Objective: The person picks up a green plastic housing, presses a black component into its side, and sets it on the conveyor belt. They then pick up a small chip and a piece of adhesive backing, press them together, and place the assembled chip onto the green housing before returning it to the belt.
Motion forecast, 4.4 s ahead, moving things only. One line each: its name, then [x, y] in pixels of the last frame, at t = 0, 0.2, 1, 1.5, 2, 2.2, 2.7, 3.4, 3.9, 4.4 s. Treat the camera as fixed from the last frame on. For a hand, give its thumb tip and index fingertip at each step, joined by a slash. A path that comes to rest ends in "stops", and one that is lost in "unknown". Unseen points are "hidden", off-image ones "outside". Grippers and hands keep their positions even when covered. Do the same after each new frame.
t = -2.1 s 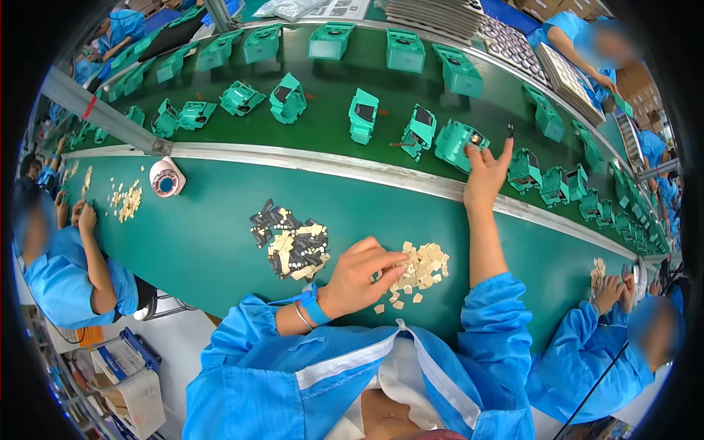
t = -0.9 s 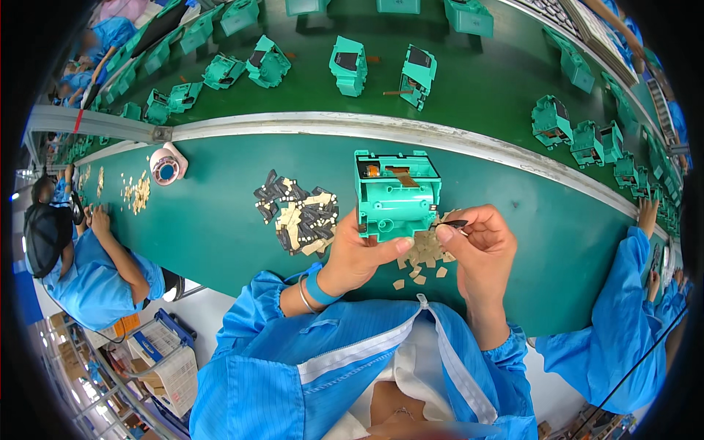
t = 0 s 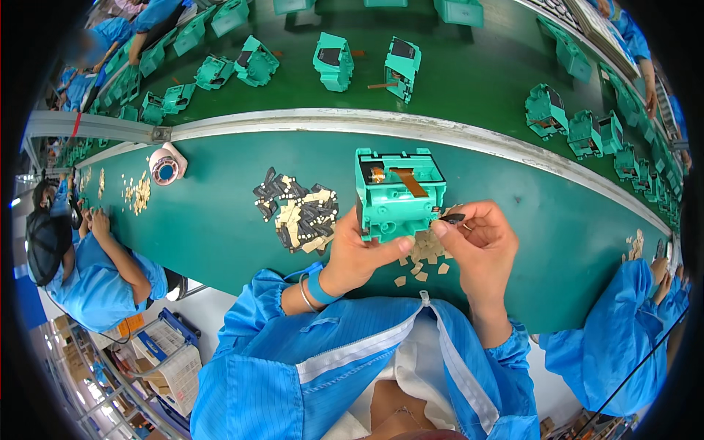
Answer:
green plastic housing: [398, 195] [403, 186] [432, 200] [440, 201] [447, 202] [446, 201] [446, 203] [480, 212] [480, 106] [481, 87]
black adhesive pad: [452, 219] [442, 219] [432, 229] [439, 230] [446, 232] [450, 236] [437, 230] [462, 228] hidden hidden
left hand: [406, 241]/[402, 202] [399, 229]/[405, 198] [397, 229]/[425, 210] [403, 231]/[429, 211] [412, 232]/[435, 210] [417, 235]/[440, 211] [411, 231]/[444, 216] [434, 228]/[463, 225] [437, 241]/[439, 228] [336, 188]/[332, 179]

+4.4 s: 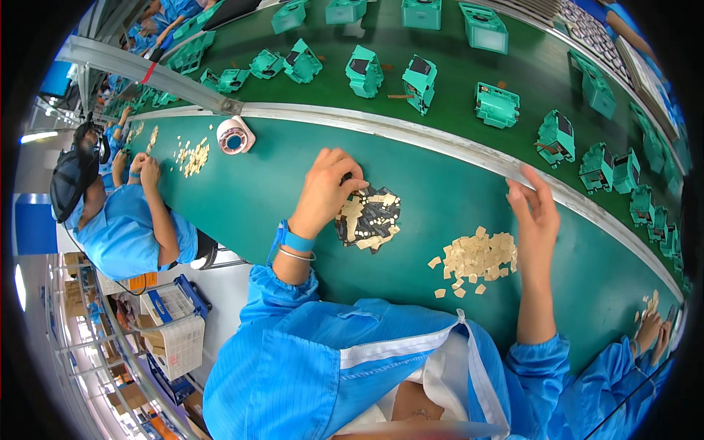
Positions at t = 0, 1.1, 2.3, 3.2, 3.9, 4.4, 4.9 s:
green plastic housing: [597, 167] [597, 167] [597, 167] [599, 168] [503, 233] [482, 222] [487, 227]
black adhesive pad: hidden [481, 255] [491, 262] hidden [575, 233] [520, 259] [520, 259]
left hand: [360, 183]/[357, 174] [465, 256]/[479, 244] [485, 262]/[490, 257] [481, 262]/[487, 254] [494, 256]/[504, 231] [486, 252]/[476, 212] [491, 256]/[477, 222]
right hand: [516, 189]/[525, 167] [485, 250]/[491, 243] [494, 271]/[500, 261] [584, 167]/[629, 169] [578, 235]/[601, 219] [510, 260]/[521, 253] [509, 260]/[522, 254]

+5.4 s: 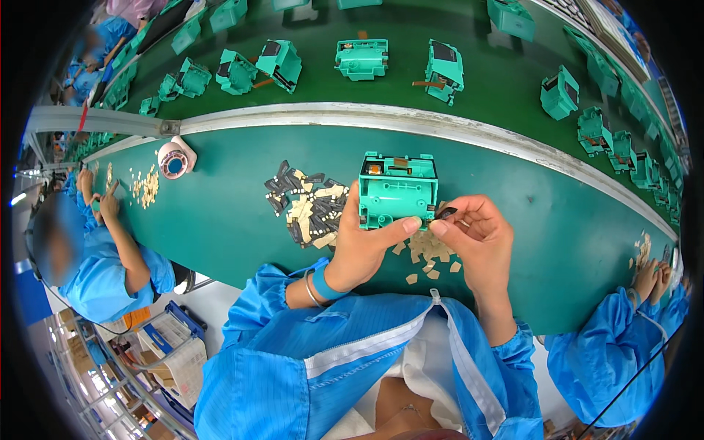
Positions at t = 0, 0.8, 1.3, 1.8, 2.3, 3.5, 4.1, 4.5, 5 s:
green plastic housing: [397, 191] [419, 204] [423, 206] [427, 208] [424, 212] [468, 68] [476, 65] stops
black adhesive pad: [445, 212] [420, 235] [420, 237] [423, 239] [416, 240] hidden hidden hidden hidden
left hand: [414, 221]/[391, 185] [393, 225]/[419, 203] [393, 225]/[421, 210] [398, 225]/[424, 208] [388, 235]/[417, 206] [377, 226]/[371, 218] [357, 211]/[366, 203] [433, 237]/[452, 228] [451, 239]/[465, 233]
right hand: [438, 221]/[446, 207] [436, 229]/[443, 222] [435, 231]/[445, 225] [438, 233]/[448, 225] [476, 207]/[502, 178] [493, 86]/[497, 84] [486, 206]/[473, 194] [456, 240]/[456, 230] [470, 245]/[475, 236]

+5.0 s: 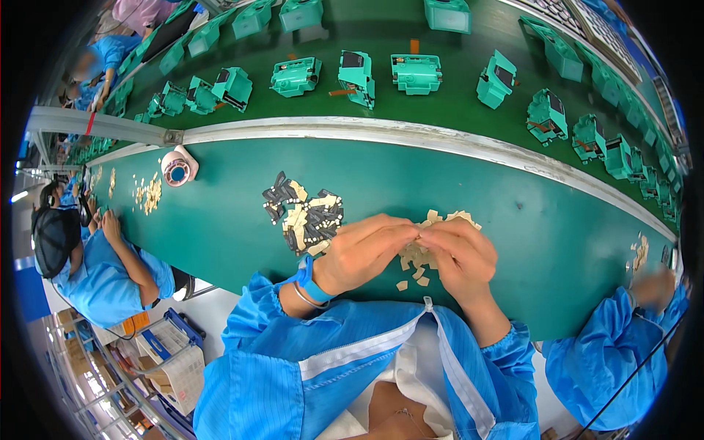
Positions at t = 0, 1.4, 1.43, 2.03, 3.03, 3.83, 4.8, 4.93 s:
green plastic housing: [587, 137] [587, 137] [587, 137] [587, 137] [587, 137] [587, 137] [445, 227] [434, 203]
black adhesive pad: [418, 235] [423, 252] [425, 251] [429, 248] [442, 251] hidden hidden [533, 195]
left hand: [403, 236]/[414, 229] [421, 246]/[423, 252] [422, 245]/[424, 250] [421, 240]/[425, 245] [430, 245]/[439, 249] [424, 252]/[426, 251] [432, 254]/[443, 217] [424, 238]/[433, 202]
right hand: [423, 241]/[424, 231] [442, 256]/[436, 248] [443, 254]/[437, 247] [447, 254]/[444, 246] [449, 254]/[445, 246] [576, 174]/[621, 175] [481, 188]/[515, 133] [529, 197]/[537, 174]

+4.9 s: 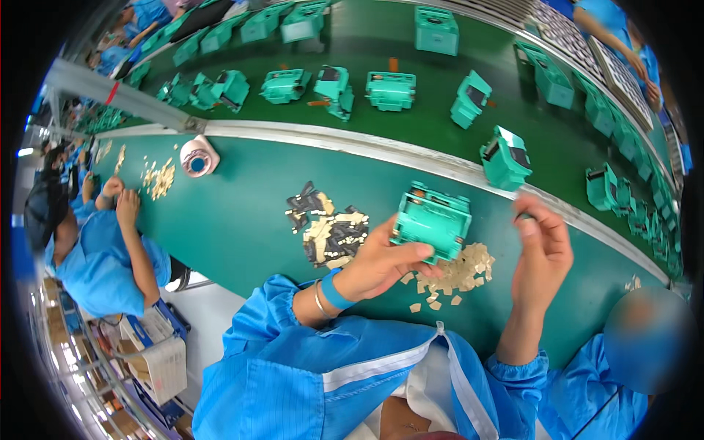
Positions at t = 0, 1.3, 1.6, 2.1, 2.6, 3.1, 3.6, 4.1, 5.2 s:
green plastic housing: [432, 222] [412, 221] [414, 223] [417, 225] [420, 227] [426, 227] [427, 225] [435, 230] [448, 236]
black adhesive pad: [524, 217] [464, 244] [452, 254] [449, 256] [452, 257] [458, 259] [451, 254] [473, 261] [482, 264]
left hand: [424, 251]/[433, 220] [421, 246]/[416, 214] [410, 240]/[427, 221] [408, 241]/[432, 224] [412, 241]/[436, 226] [419, 243]/[439, 226] [421, 241]/[444, 224] [429, 246]/[451, 232] [439, 246]/[465, 240]
right hand: [520, 219]/[529, 199] [456, 252]/[460, 243] [459, 254]/[458, 242] [458, 257]/[464, 244] [461, 258]/[467, 245] [466, 259]/[475, 247] [482, 257]/[502, 224] [481, 262]/[491, 254] [490, 260]/[501, 258]

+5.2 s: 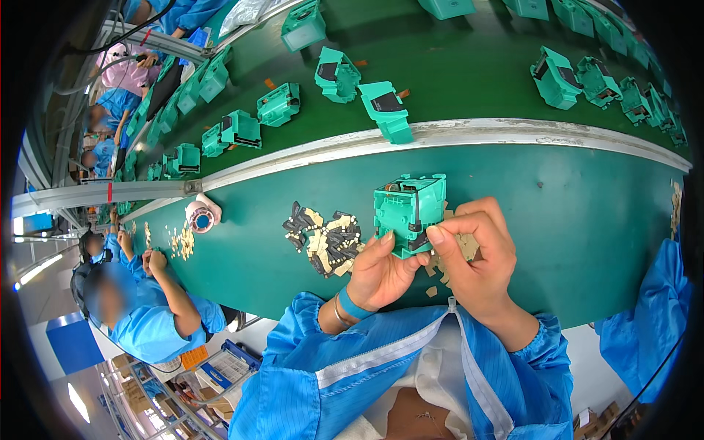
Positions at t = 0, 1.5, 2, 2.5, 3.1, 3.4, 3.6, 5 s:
green plastic housing: [410, 213] [495, 88] [453, 75] stops
green plastic housing: [386, 111] [386, 111] [386, 111] [362, 72] [359, 66] stops
black adhesive pad: hidden hidden hidden hidden hidden [359, 213] [370, 226] [472, 228]
left hand: [381, 231]/[413, 215] [456, 266]/[443, 215] [340, 223]/[336, 209] [354, 218]/[350, 205] [333, 212]/[333, 193] [338, 226]/[341, 206] [361, 247]/[363, 225] [441, 226]/[459, 213]
right hand: [431, 233]/[443, 228] [503, 91]/[504, 88] [450, 73]/[452, 22] [371, 77]/[370, 38] [447, 206]/[445, 181] [433, 225]/[427, 208] [419, 223]/[410, 216] [467, 235]/[468, 230]

